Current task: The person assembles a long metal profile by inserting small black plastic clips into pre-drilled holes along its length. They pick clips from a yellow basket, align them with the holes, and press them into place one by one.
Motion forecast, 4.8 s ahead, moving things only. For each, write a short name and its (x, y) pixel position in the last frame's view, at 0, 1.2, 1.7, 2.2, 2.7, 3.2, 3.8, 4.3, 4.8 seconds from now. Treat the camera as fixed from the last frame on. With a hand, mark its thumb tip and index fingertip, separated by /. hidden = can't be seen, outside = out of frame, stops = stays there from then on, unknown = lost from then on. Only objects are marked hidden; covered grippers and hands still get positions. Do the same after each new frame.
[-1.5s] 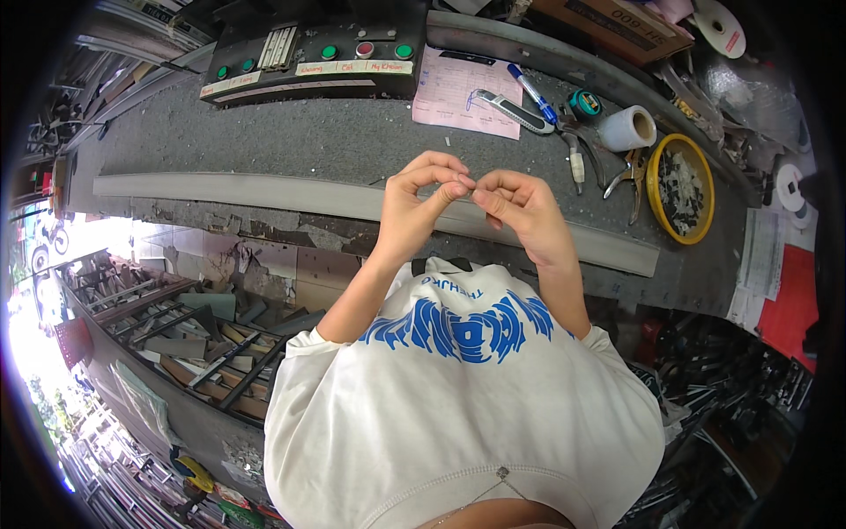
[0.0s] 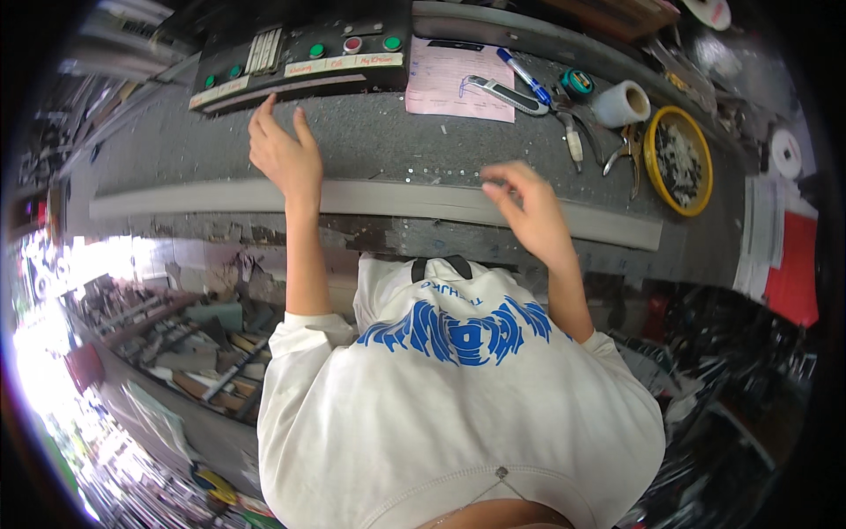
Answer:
long grey metal profile: (377, 198) (331, 204) (326, 211) (329, 202) (333, 204) (340, 204) (312, 201) (307, 199) (322, 201)
left hand: (302, 106)/(290, 95) (413, 220)/(425, 212) (425, 216)/(422, 208) (426, 226)/(425, 214) (426, 226)/(430, 218) (418, 178)/(414, 173) (422, 192)/(420, 177) (432, 207)/(435, 195) (429, 210)/(435, 202)
right hand: (486, 190)/(487, 171) (446, 247)/(456, 242) (443, 221)/(446, 217) (443, 227)/(444, 222) (448, 216)/(443, 216) (446, 272)/(444, 276) (452, 193)/(443, 192) (451, 203)/(447, 201) (453, 197)/(453, 199)

